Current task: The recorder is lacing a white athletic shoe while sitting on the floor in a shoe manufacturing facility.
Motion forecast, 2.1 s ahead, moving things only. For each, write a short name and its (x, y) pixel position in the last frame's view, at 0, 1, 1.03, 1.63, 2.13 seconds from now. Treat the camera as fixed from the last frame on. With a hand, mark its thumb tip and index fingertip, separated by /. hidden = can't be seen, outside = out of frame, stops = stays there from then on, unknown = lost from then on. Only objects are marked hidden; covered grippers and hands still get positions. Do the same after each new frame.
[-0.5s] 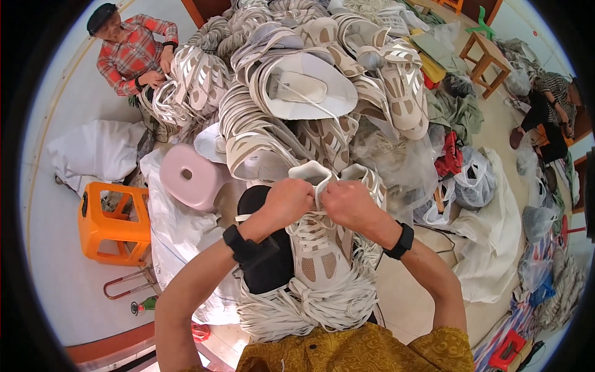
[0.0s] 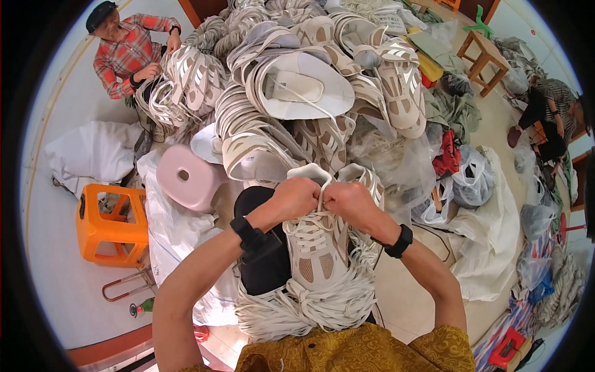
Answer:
white shoelace: (310, 228) (279, 210) (280, 209) (315, 226) (307, 226)
left hand: (313, 200)/(317, 201) (219, 71)/(236, 69) (214, 65)/(232, 63) (312, 199)/(304, 186) (304, 202)/(299, 186)
right hand: (330, 201)/(331, 199) (325, 190)/(319, 181) (327, 191)/(321, 182) (347, 212)/(339, 203) (379, 187)/(385, 188)

